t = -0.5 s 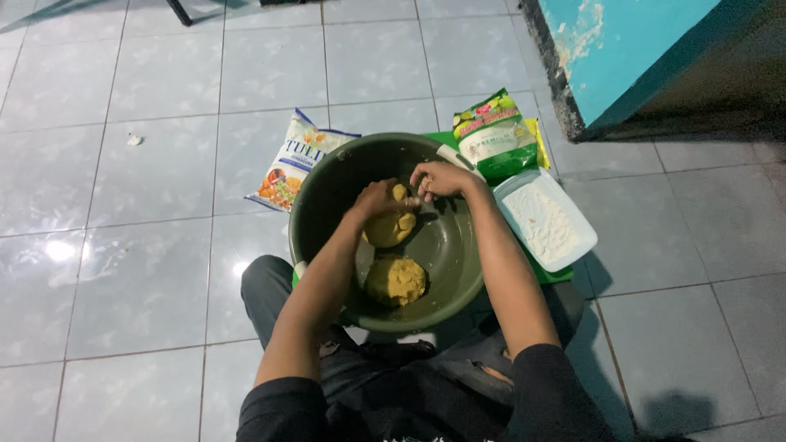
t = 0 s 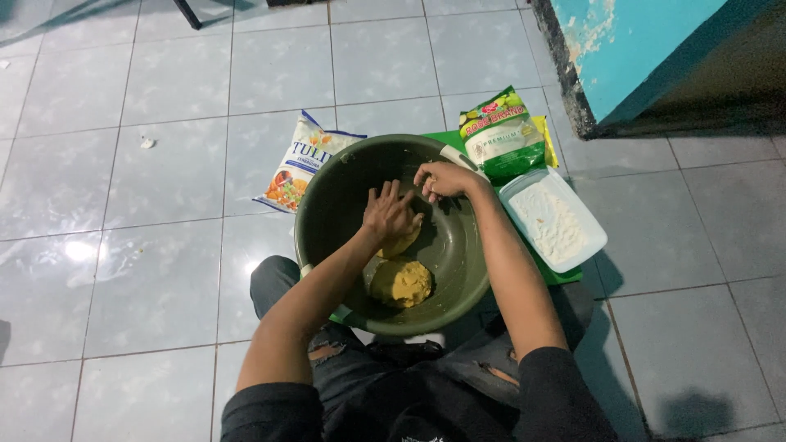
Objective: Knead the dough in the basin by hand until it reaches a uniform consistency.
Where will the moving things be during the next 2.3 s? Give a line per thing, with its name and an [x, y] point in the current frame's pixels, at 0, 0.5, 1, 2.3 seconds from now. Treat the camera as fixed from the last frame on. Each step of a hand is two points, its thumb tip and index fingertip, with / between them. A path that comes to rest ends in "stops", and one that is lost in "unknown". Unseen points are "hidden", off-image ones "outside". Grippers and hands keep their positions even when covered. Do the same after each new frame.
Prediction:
left hand: [423, 215]/[410, 195] [423, 230]/[409, 212] [426, 248]/[410, 222] [407, 203]/[403, 207]
right hand: [428, 183]/[417, 184] [426, 181]/[413, 180] [426, 182]/[415, 183] [438, 196]/[425, 193]

